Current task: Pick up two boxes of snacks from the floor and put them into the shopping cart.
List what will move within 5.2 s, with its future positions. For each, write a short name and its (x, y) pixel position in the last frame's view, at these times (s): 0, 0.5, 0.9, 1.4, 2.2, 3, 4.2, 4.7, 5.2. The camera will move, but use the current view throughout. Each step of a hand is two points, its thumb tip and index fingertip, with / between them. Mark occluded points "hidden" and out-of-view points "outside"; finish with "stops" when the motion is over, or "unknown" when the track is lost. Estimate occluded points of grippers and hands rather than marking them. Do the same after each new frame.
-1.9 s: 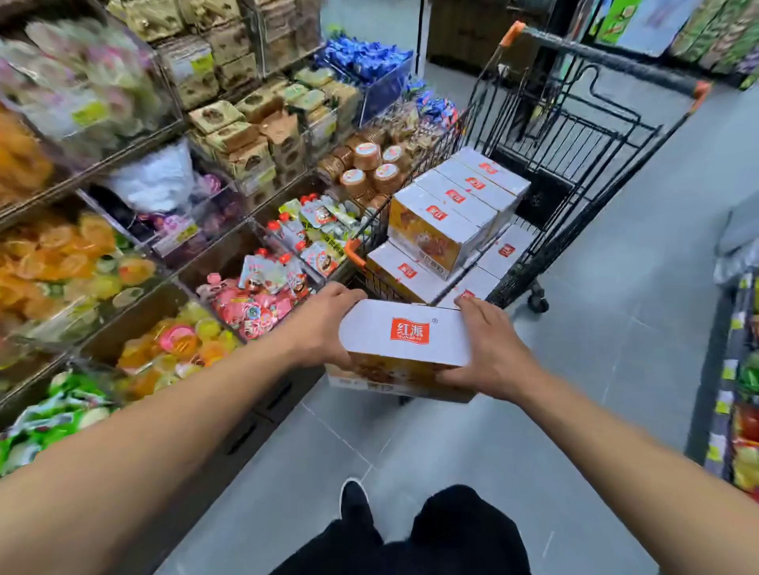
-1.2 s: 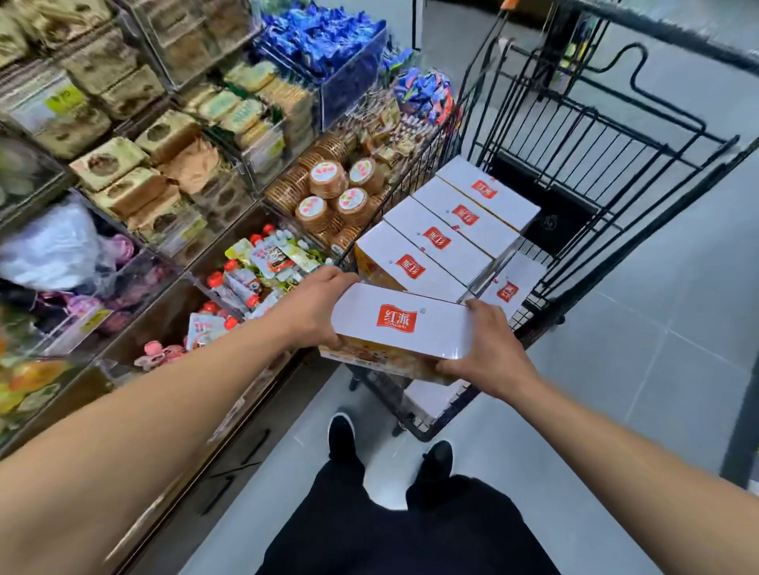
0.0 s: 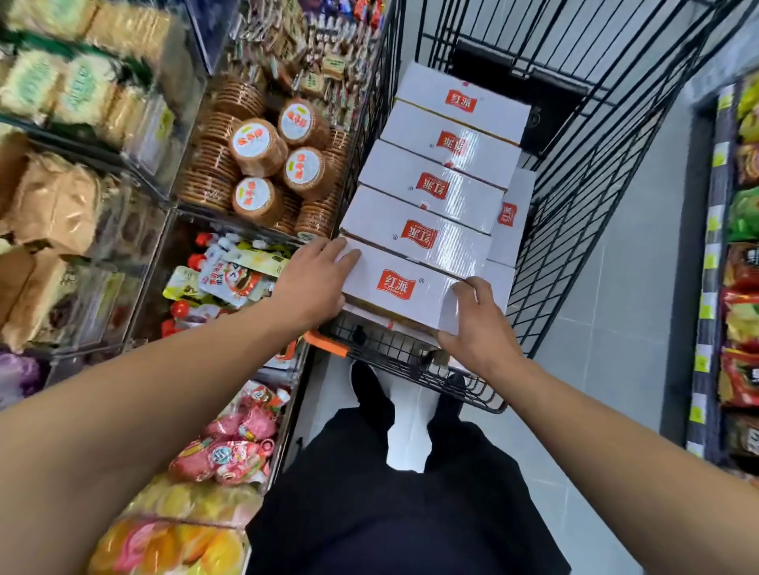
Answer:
left hand: (338, 296)/(352, 250) (361, 402)/(321, 356) outside outside outside outside outside outside outside
right hand: (438, 331)/(454, 287) (421, 372)/(410, 322) outside outside outside outside outside outside outside

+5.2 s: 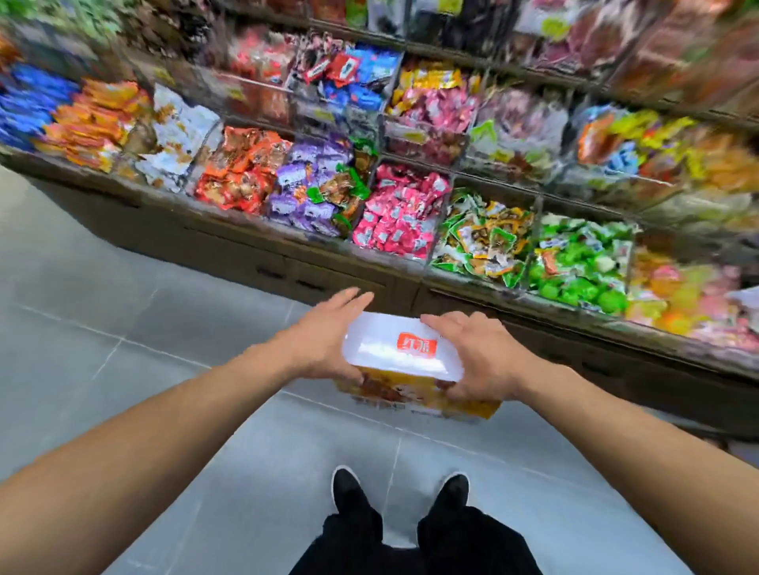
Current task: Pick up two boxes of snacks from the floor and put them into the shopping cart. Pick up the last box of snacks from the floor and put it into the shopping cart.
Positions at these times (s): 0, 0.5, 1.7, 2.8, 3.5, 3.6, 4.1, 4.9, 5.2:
white and yellow snack box: (409, 362) (738, 536) outside outside outside stops
left hand: (362, 382)/(365, 292) (719, 565)/(724, 490) outside outside outside outside outside (491, 495)/(442, 484) (355, 416)/(324, 405)
right hand: (442, 392)/(421, 312) outside outside outside outside outside outside (538, 405)/(506, 369) (411, 356)/(399, 329)

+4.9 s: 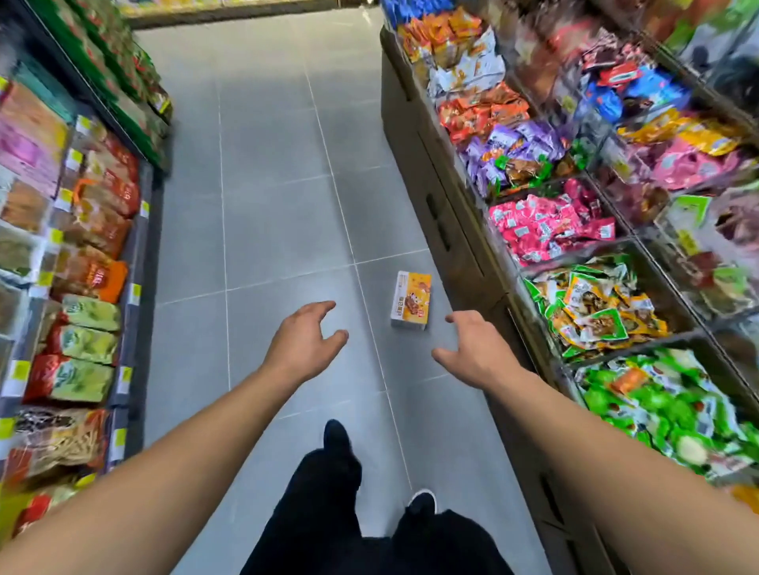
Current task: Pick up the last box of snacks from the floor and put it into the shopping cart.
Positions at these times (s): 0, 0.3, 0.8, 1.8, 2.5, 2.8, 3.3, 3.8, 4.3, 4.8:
white and yellow snack box: (412, 299) (412, 299) (412, 299) (406, 278) (421, 207) (427, 234) (456, 339) outside outside hidden
left hand: (343, 323)/(332, 295) (348, 253)/(344, 236) (374, 255)/(372, 246) (392, 282)/(392, 263) (401, 194)/(384, 175) (399, 206)/(418, 161) (410, 296)/(468, 282) outside outside unknown
right hand: (434, 341)/(448, 313) (415, 268)/(431, 256) (411, 280)/(424, 278) (412, 280)/(412, 282) (432, 202)/(436, 216) (430, 233)/(466, 204) (433, 346)/(518, 320) outside unknown

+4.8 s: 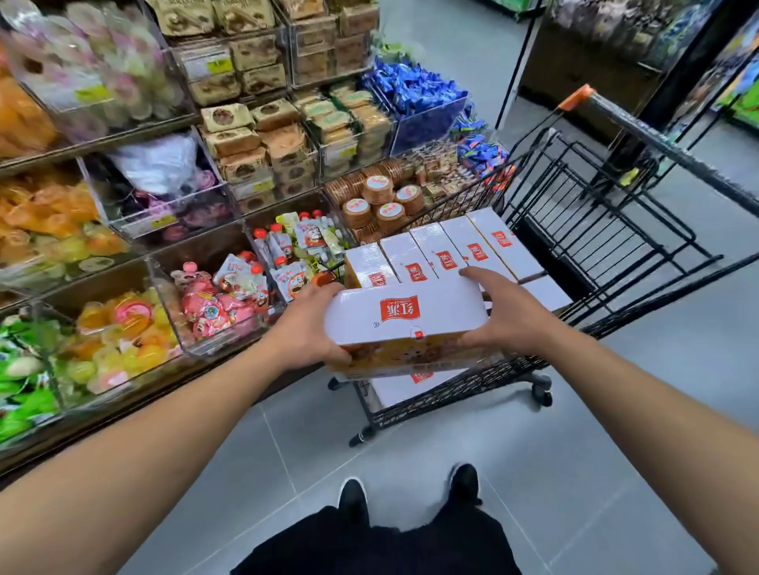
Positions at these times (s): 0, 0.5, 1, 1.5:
white and yellow snack box: (407, 324) (426, 317) (435, 333) (434, 337)
left hand: (354, 357)/(347, 287) (403, 342)/(374, 290) (413, 368)/(386, 326) (424, 367)/(395, 335)
right hand: (456, 339)/(462, 267) (477, 320)/(455, 271) (482, 334)/(459, 293) (477, 336)/(455, 298)

